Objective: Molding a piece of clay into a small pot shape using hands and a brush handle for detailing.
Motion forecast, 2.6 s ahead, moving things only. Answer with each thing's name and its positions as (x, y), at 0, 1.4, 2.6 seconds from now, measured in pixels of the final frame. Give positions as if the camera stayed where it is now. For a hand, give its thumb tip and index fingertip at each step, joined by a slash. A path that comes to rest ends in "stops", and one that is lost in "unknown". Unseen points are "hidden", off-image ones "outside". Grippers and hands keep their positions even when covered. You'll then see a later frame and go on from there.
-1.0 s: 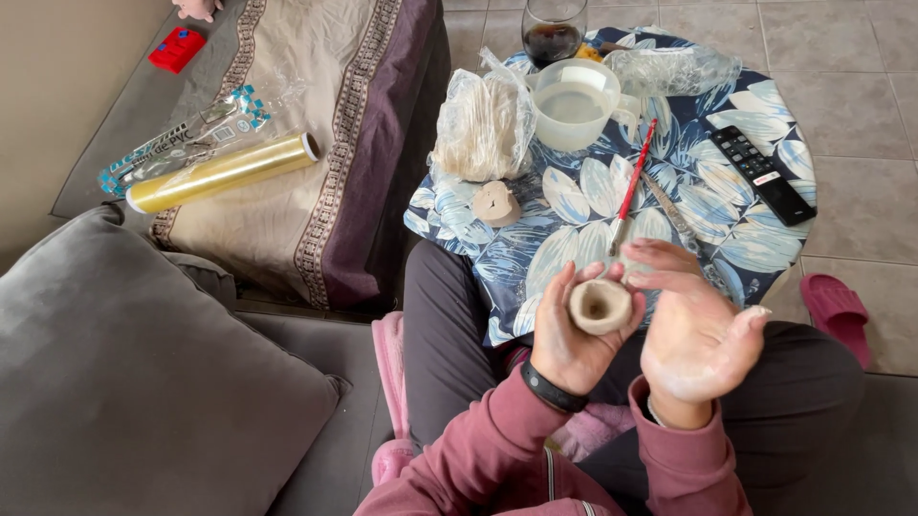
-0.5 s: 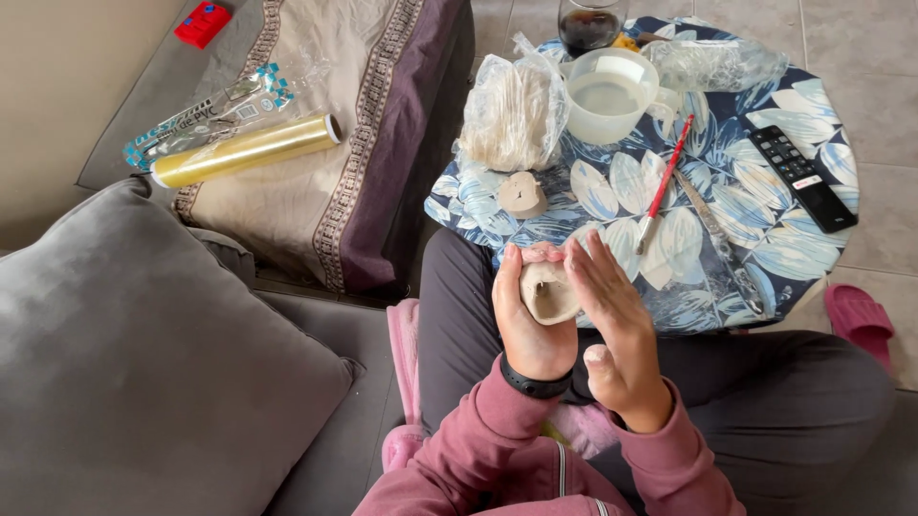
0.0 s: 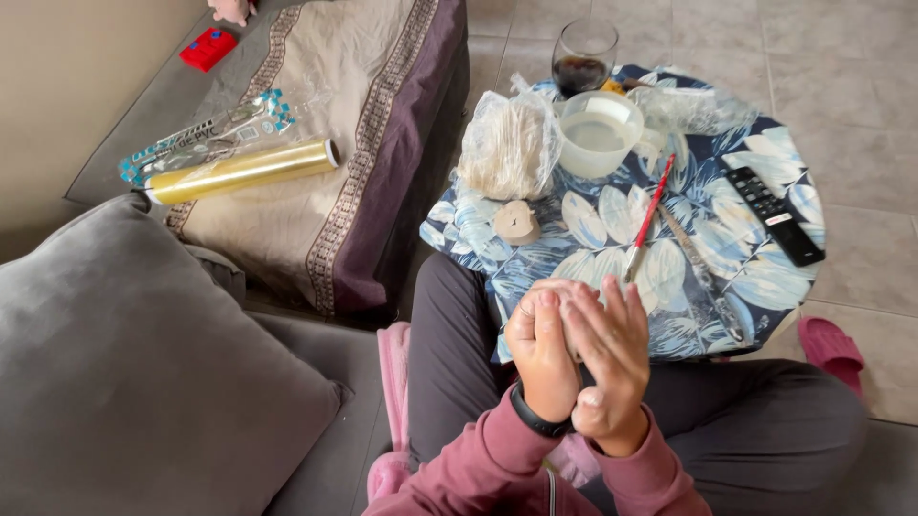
small clay pot: (572, 338) (577, 322) (646, 307)
left hand: (546, 295)/(575, 302) (547, 299)/(583, 288) (654, 356)/(639, 316)
right hand: (591, 387)/(564, 303) (590, 327)/(593, 289) (597, 332)/(675, 267)

